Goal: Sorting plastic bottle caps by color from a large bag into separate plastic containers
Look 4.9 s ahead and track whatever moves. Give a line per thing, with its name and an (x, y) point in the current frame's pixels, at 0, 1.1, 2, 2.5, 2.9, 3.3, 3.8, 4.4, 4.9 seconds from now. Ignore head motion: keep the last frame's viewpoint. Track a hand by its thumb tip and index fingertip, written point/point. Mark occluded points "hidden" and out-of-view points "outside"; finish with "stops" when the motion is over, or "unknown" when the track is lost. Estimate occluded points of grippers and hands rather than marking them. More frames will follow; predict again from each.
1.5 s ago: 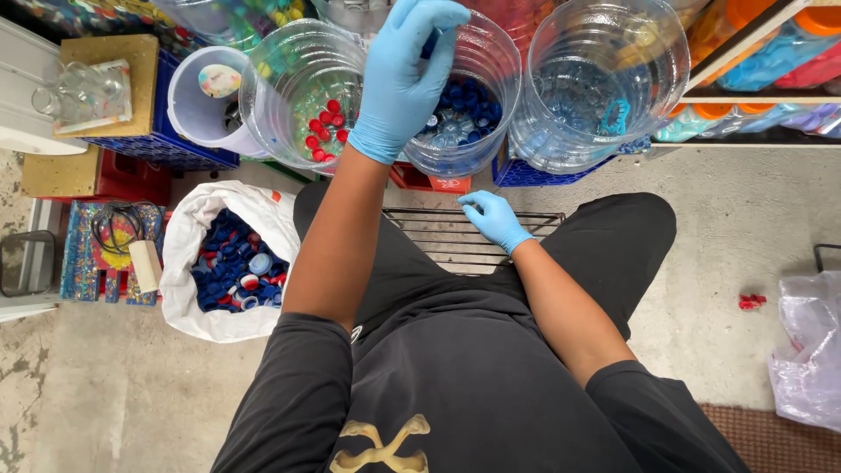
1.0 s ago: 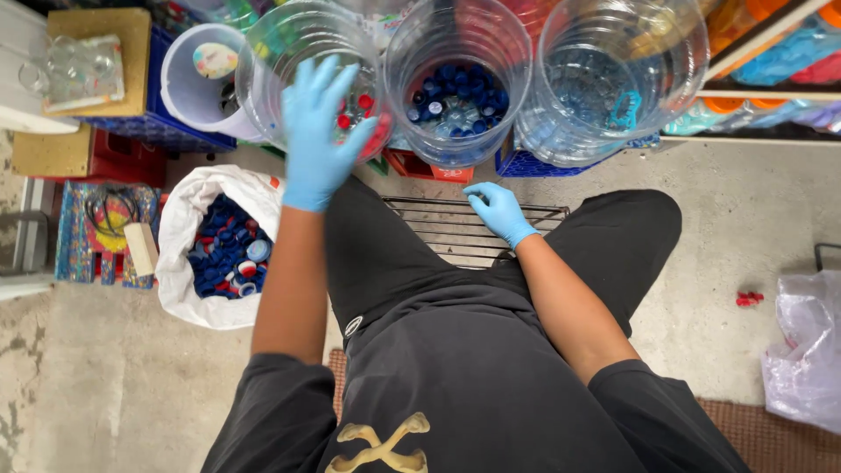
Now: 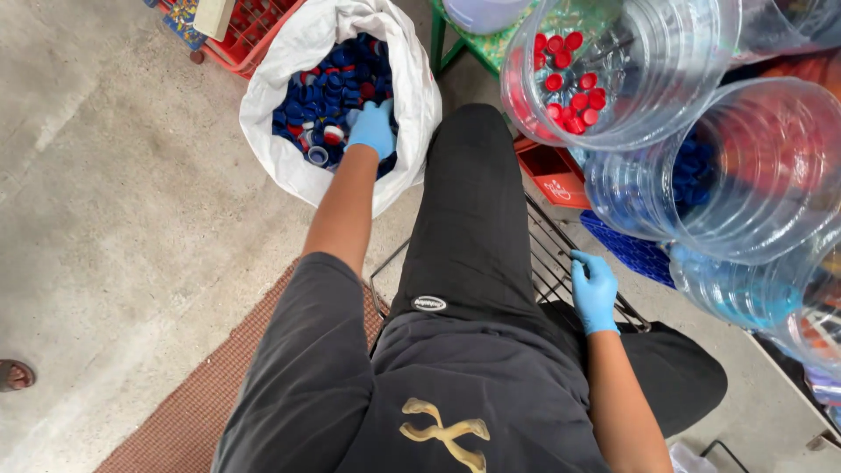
handful of bottle caps: hidden (339, 108) (327, 107) (450, 130) (595, 266) (623, 287) (603, 274) (629, 269) (615, 262)
blue bottle cap: hidden hidden hidden hidden (618, 272) (780, 332) hidden hidden hidden
blue bottle cap: hidden hidden hidden hidden hidden hidden hidden (658, 272) outside
left hand: (395, 132)/(392, 98) (353, 107)/(344, 101) (344, 108)/(331, 101) (465, 148)/(457, 132) (603, 282)/(613, 265) (630, 308)/(641, 288) (606, 284)/(610, 275) (653, 286)/(651, 265) (634, 284)/(636, 266)
right hand: (578, 264)/(574, 253) (579, 259)/(574, 249) (581, 261)/(577, 252) (560, 250)/(557, 228) (615, 280)/(638, 256) (751, 328)/(805, 322) outside (641, 310)/(698, 295) outside

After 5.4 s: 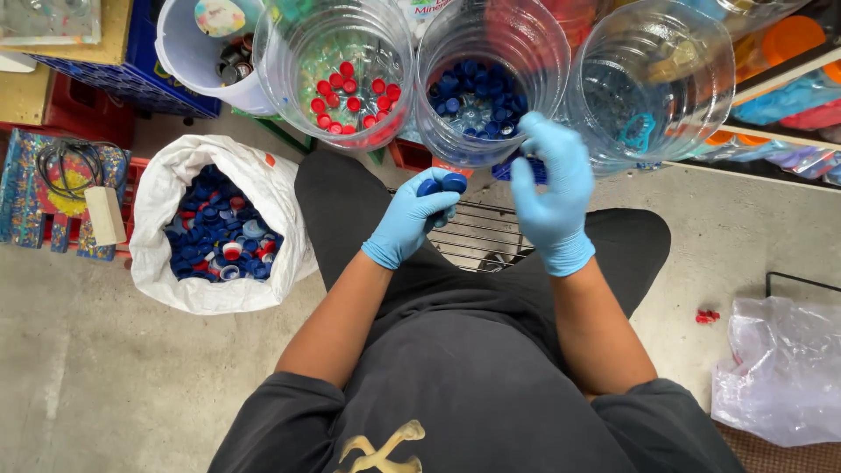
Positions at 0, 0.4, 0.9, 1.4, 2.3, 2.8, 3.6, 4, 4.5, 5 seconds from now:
handful of bottle caps: (436, 194) (440, 206) (437, 211) (457, 212) (450, 216) (449, 224) (455, 243) (453, 243) (451, 226) (458, 227)
blue bottle cap: (453, 183) (471, 188) (560, 97) hidden hidden hidden hidden hidden hidden hidden
blue bottle cap: (428, 188) (435, 192) (432, 195) (452, 201) (448, 204) (448, 211) (525, 146) hidden hidden hidden
left hand: (460, 196)/(457, 183) (466, 197)/(469, 186) (456, 189)/(469, 189) (476, 204)/(482, 201) (472, 208)/(483, 216) (475, 224)/(462, 225) (483, 225)/(473, 239) (470, 233)/(450, 235) (452, 231)/(465, 201) (464, 211)/(469, 203)
right hand: (520, 153)/(520, 120) (472, 193)/(464, 169) (533, 116)/(568, 69) (496, 175)/(466, 189) unknown

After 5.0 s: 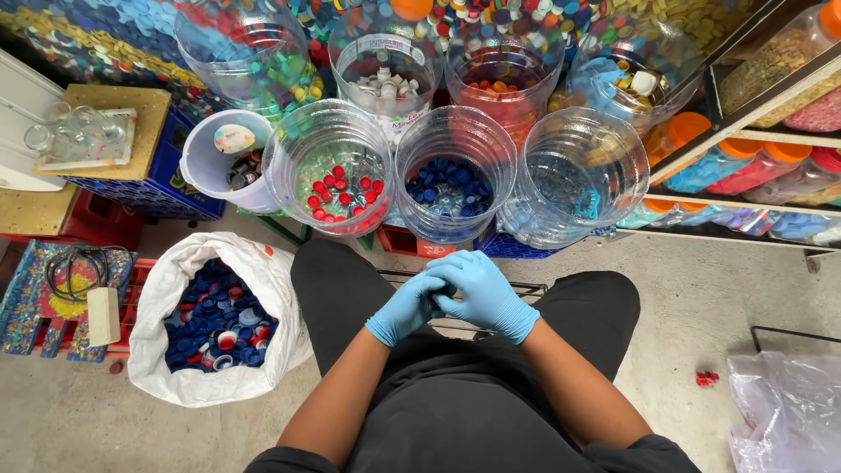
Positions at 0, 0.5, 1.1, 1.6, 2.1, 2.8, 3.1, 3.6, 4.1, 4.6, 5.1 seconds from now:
handful of bottle caps: (440, 297) (429, 299) (431, 300) (428, 306) (424, 301) (419, 324) (413, 322) (403, 308) (403, 281) (402, 281) (379, 256)
blue bottle cap: hidden (450, 254) (496, 219) hidden hidden hidden hidden hidden hidden hidden hidden
white bottle cap: hidden hidden (429, 283) (427, 285) (423, 279) (438, 257) (447, 244) (395, 56) hidden hidden hidden
red bottle cap: (433, 293) (428, 294) (434, 301) (428, 310) (425, 305) (419, 324) (413, 322) (402, 310) (391, 283) (453, 281) hidden
left hand: (444, 282)/(448, 275) (434, 275)/(449, 272) (441, 286)/(457, 274) (441, 283)/(458, 274) (440, 282)/(453, 266) (442, 310)/(450, 306) (437, 301)/(455, 290) (413, 265)/(406, 302) (378, 238)/(403, 267) (388, 262)/(403, 255) (376, 263)/(374, 250)
right hand: (433, 297)/(429, 278) (448, 264)/(439, 243) (483, 227)/(493, 199) (500, 203)/(529, 164) (485, 218)/(480, 199) (440, 297)/(427, 287) (448, 258)/(444, 241) (465, 54)/(454, 21) (403, 297)/(387, 268) (422, 296)/(432, 257) (392, 225)/(383, 183)

